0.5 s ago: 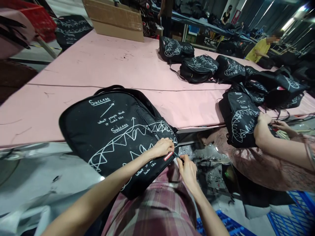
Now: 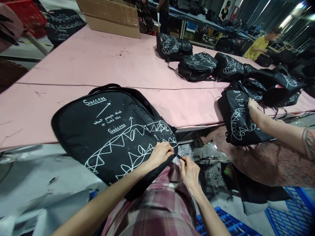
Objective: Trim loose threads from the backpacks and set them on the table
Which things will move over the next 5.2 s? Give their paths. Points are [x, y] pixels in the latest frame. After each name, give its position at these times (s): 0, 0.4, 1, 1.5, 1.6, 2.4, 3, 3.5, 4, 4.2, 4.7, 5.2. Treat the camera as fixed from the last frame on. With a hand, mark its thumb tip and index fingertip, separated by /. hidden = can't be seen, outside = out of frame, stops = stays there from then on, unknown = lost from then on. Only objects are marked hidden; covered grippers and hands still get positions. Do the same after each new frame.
small thread snips: [180, 158] [179, 157] [178, 157] [178, 157] [178, 158] [183, 151] [176, 149] [175, 150] stops
left hand: [173, 152]/[172, 154] [171, 150]/[171, 154] [171, 150]/[172, 154] [172, 148]/[172, 149] [173, 149]/[172, 151] [167, 167]/[168, 165] [162, 162]/[164, 161] stops
right hand: [183, 160]/[181, 159] [180, 159]/[180, 158] [178, 158]/[179, 158] [180, 158]/[180, 159] [178, 158]/[179, 159] [181, 154]/[180, 150] [177, 151]/[175, 148] [176, 152]/[174, 149] stops

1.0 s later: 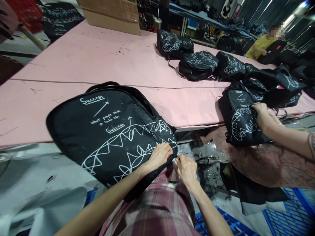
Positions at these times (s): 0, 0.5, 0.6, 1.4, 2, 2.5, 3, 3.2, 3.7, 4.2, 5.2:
small thread snips: [177, 158] [178, 158] [177, 159] [182, 152] [176, 149] [174, 151] [174, 151] [174, 151] [174, 151] [173, 152] [171, 153]
left hand: [171, 151]/[171, 155] [172, 149]/[171, 150] [173, 149]/[172, 151] [166, 168]/[167, 166] [161, 163]/[163, 162] [160, 163]/[163, 163] stops
right hand: [178, 159]/[178, 158] [179, 159]/[179, 160] [178, 159]/[178, 160] [181, 154]/[180, 151] [176, 152]/[175, 149] [175, 153]/[173, 150] [175, 152]/[173, 149] [175, 153]/[173, 150] [176, 153]/[173, 150] [175, 154]/[172, 151] [173, 155]/[171, 152]

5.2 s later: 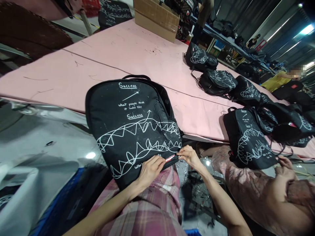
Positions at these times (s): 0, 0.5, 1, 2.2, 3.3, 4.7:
small thread snips: [176, 156] [171, 159] [173, 158] [185, 151] [182, 152] [178, 153]

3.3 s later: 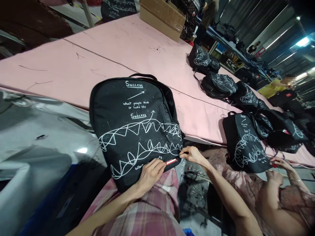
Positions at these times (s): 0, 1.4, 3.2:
black backpack with white print: [137, 131] [136, 131] [140, 138]
small thread snips: [183, 153] [180, 154] [169, 140]
right hand: [180, 156]/[179, 156] [178, 157]/[177, 156] [169, 141]/[168, 138]

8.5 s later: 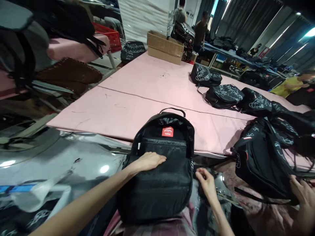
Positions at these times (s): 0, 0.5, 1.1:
left hand: [165, 161]/[165, 160] [150, 154]/[151, 156] [149, 149]/[154, 147]
right hand: [194, 172]/[194, 171] [162, 143]/[163, 142] [170, 145]/[169, 144]

